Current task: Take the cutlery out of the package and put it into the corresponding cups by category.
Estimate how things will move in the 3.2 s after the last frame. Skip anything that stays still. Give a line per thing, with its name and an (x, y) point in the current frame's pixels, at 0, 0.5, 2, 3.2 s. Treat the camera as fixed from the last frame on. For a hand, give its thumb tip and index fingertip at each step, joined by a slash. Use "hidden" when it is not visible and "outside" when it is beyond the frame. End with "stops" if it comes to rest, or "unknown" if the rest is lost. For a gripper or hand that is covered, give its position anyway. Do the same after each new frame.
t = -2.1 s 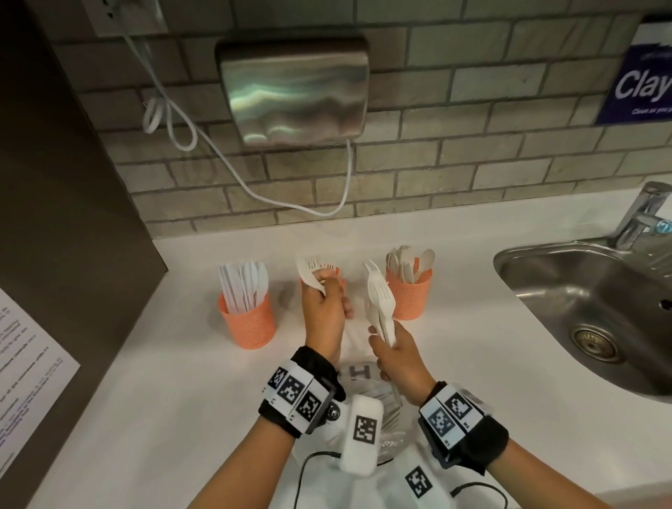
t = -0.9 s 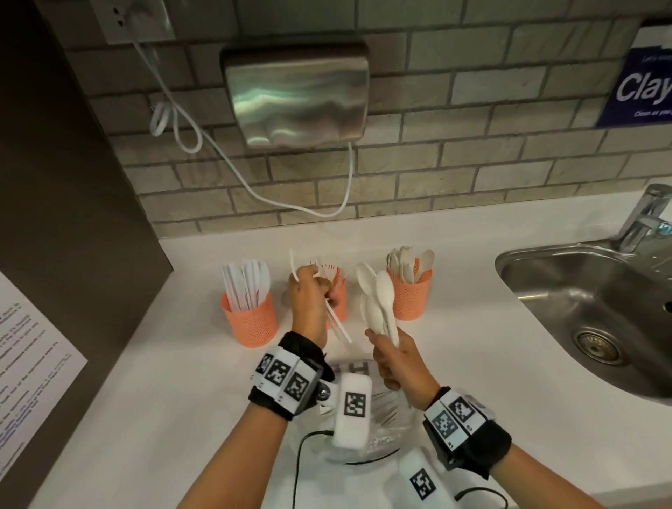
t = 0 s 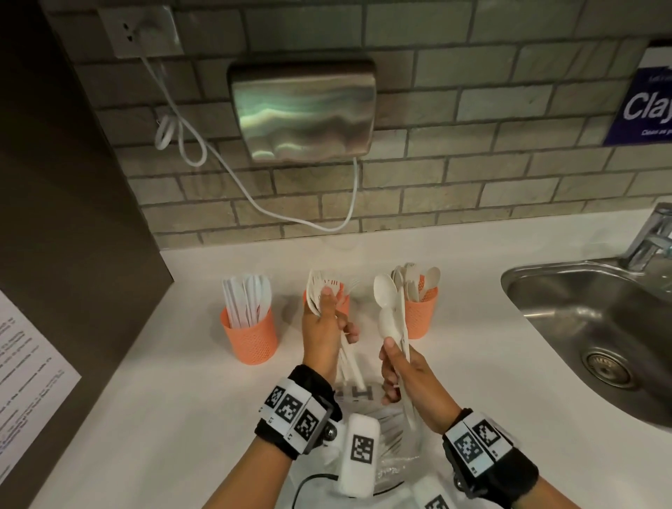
bunch of white plastic forks: (332, 320) (353, 330) (290, 305) (302, 253)
bunch of white plastic spoons: (395, 327) (398, 358) (390, 348) (404, 321)
left hand: (329, 287)/(345, 299) (394, 317)/(394, 316) (283, 269)/(299, 278) (314, 235)/(316, 238)
right hand: (385, 336)/(380, 360) (369, 377)/(390, 389) (385, 353)/(379, 369) (400, 334)/(391, 339)

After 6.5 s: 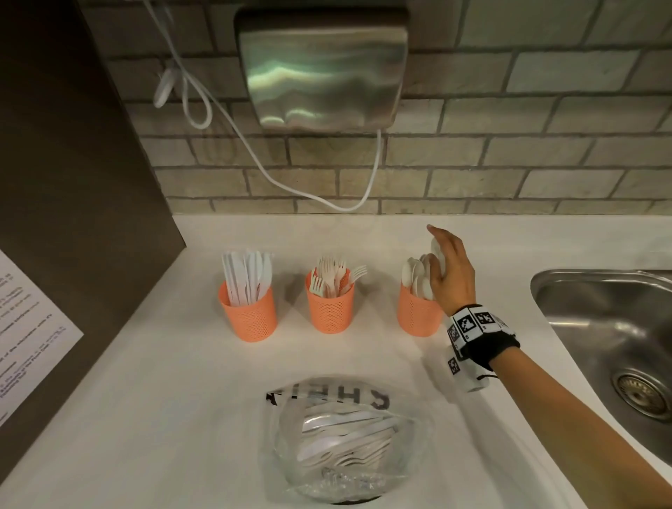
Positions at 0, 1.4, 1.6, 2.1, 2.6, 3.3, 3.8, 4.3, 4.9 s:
clear plastic bag: (346, 439) (346, 439) (346, 439) (346, 439) (346, 439) (346, 439) (346, 439) (346, 439) (332, 409)
bunch of mixed white plastic cutlery: (346, 441) (346, 441) (346, 441) (346, 441) hidden hidden hidden hidden (332, 411)

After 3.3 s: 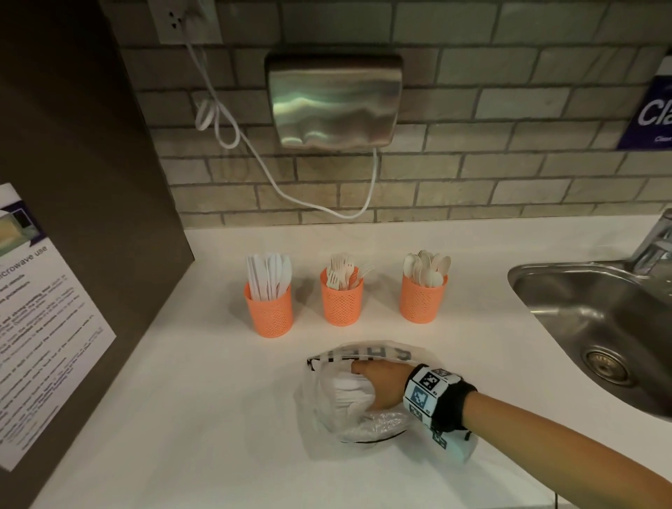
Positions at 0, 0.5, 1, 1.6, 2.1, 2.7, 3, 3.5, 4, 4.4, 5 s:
clear plastic bag: (359, 397) (359, 397) (359, 397) (358, 381) (353, 380) (360, 369) (371, 372) stops
bunch of mixed white plastic cutlery: hidden hidden hidden (357, 384) (368, 352) (402, 289) (408, 265) (391, 301) (395, 301) (408, 322) (414, 339)

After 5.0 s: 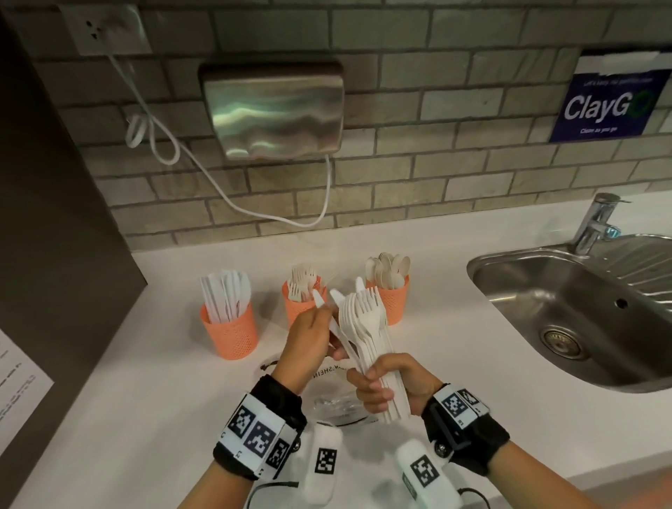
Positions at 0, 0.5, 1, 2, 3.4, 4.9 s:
bunch of mixed white plastic cutlery: (374, 348) (382, 353) (378, 356) (358, 343) (351, 366) (339, 322)
bunch of white plastic knives: (330, 319) (301, 337) (311, 333) (253, 302) (279, 297) (239, 289)
left hand: (327, 301)/(351, 320) (329, 297)/(335, 304) (329, 287)/(343, 293) (265, 261)/(273, 264) (288, 267)/(299, 278) (242, 287)/(233, 285)
right hand: (363, 373)/(332, 357) (369, 378)/(344, 366) (365, 388)/(339, 370) (353, 373)/(356, 365) (347, 355)/(335, 381) (323, 310)/(313, 323)

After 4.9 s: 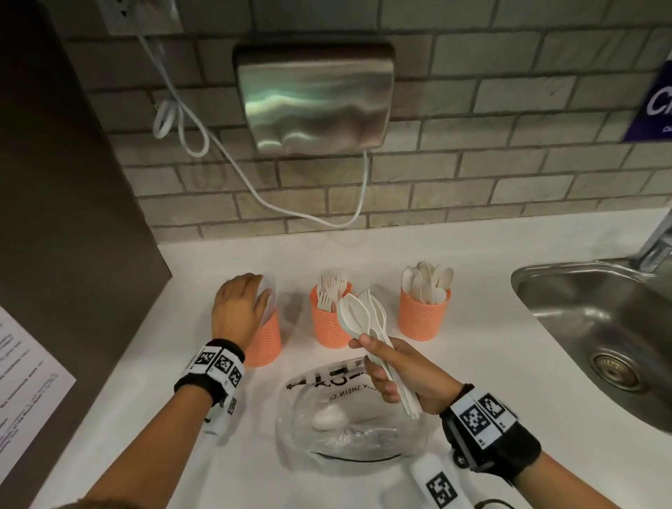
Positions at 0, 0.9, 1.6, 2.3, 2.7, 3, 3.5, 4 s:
bunch of mixed white plastic cutlery: (378, 348) (381, 363) (395, 386) (409, 375) (399, 361) (388, 363) (407, 375) (412, 360)
bunch of white plastic forks: hidden hidden (315, 354) (345, 374) (335, 372) (342, 371) (342, 373) (351, 378)
left hand: (268, 293)/(259, 289) (357, 346)/(363, 359) (333, 348)/(330, 351) (340, 345)/(362, 351) (364, 353)/(360, 345) (383, 359)/(381, 356) (357, 360)/(373, 372) (365, 351)/(378, 359)
right hand: (361, 335)/(346, 344) (351, 359)/(349, 345) (371, 378)/(365, 371) (385, 366)/(368, 367) (384, 360)/(370, 356) (382, 368)/(368, 379) (386, 370)/(366, 368) (391, 363)/(368, 362)

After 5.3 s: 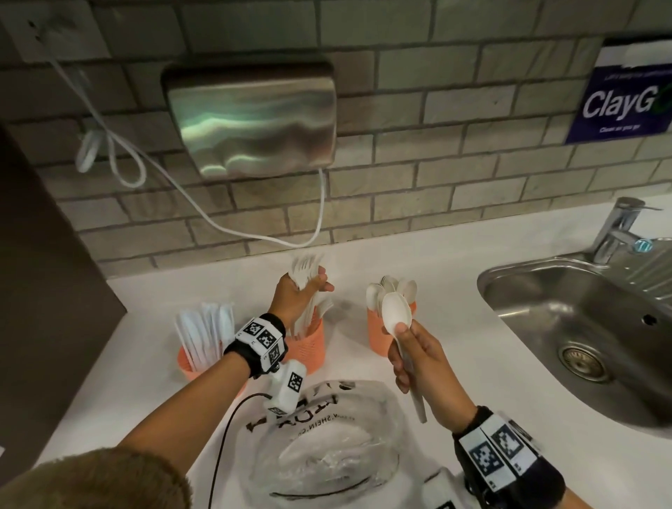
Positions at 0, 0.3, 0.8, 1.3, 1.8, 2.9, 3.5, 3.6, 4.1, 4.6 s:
bunch of white plastic forks: (307, 289) (305, 296) (303, 304) hidden hidden hidden hidden hidden hidden hidden
left hand: (325, 274)/(325, 277) (318, 287)/(316, 277) (311, 279)/(311, 291) (315, 280)/(303, 259) (329, 314)/(312, 282) unknown

